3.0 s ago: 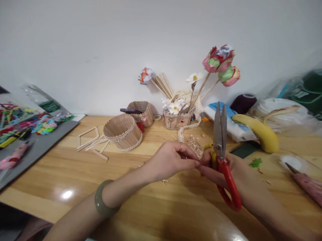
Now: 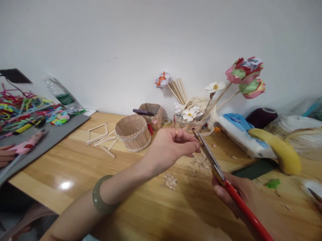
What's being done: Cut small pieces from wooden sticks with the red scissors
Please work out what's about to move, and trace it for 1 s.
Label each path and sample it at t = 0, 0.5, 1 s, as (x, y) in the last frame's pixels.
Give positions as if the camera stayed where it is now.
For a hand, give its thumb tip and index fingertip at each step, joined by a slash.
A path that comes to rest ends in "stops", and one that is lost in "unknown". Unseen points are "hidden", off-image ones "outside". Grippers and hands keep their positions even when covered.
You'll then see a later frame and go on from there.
right hand: (205, 181)/(228, 198) (204, 183)/(228, 201) (212, 182)/(223, 201)

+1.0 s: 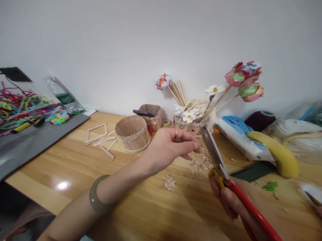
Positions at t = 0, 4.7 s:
scissors with red and yellow handles: (223, 174) outside
right hand: (211, 184)/(221, 203) (288, 164)/(286, 195)

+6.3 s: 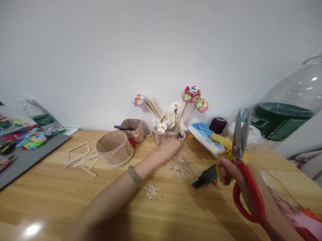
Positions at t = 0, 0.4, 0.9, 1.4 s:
scissors with red and yellow handles: (237, 158) (233, 159) (239, 158) (248, 159)
right hand: (219, 157)/(226, 179) (215, 158)/(220, 177) (221, 157)/(227, 180) (228, 157)/(233, 178)

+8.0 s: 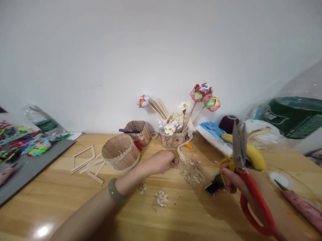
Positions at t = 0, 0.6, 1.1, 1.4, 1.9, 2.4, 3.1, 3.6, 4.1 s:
scissors with red and yellow handles: (238, 167) (228, 160) (232, 165) (232, 165) (231, 168) (229, 173) (213, 171) (194, 167) (194, 165)
left hand: (174, 165)/(177, 168) (175, 162)/(183, 158) (182, 164)/(185, 160) (185, 163)/(187, 159) (187, 165)/(188, 164) (186, 169)/(189, 168) (189, 170)/(196, 169) (196, 167)/(195, 171) (199, 169)/(194, 170)
right hand: (221, 164)/(232, 184) (213, 160)/(221, 176) (215, 165)/(227, 183) (216, 167)/(228, 183) (215, 170)/(222, 180) (214, 174)/(221, 183) (209, 187)/(209, 179) (211, 178)/(212, 175) (268, 133)/(276, 128)

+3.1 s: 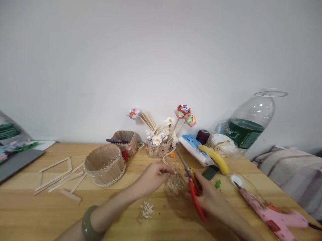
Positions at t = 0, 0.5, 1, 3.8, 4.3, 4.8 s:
scissors with red and yellow handles: (190, 177) (175, 174) stops
white lidded cup with straw in a plastic bag: (222, 145) (222, 145) (223, 145) hidden hidden (253, 150)
left hand: (171, 178)/(177, 177) (177, 174)/(176, 178) (179, 176)/(175, 177) (181, 178)/(176, 182) (181, 177)/(176, 181) (178, 176)/(175, 179)
right hand: (187, 192)/(187, 185) (188, 184)/(189, 181) (228, 145)/(232, 141) unknown

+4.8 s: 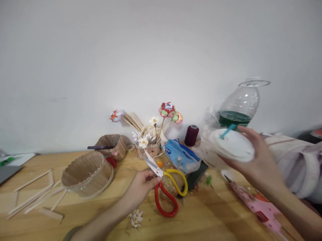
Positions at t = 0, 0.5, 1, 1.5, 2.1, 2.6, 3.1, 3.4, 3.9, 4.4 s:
yellow banana peel: (214, 154) (214, 154) (220, 141) (229, 124) (204, 134) (210, 105) (200, 132) (195, 132) (194, 152) (199, 142)
white lidded cup with straw in a plastic bag: (231, 147) (201, 144) stops
right hand: (221, 154)/(235, 130) (215, 136)/(219, 130) unknown

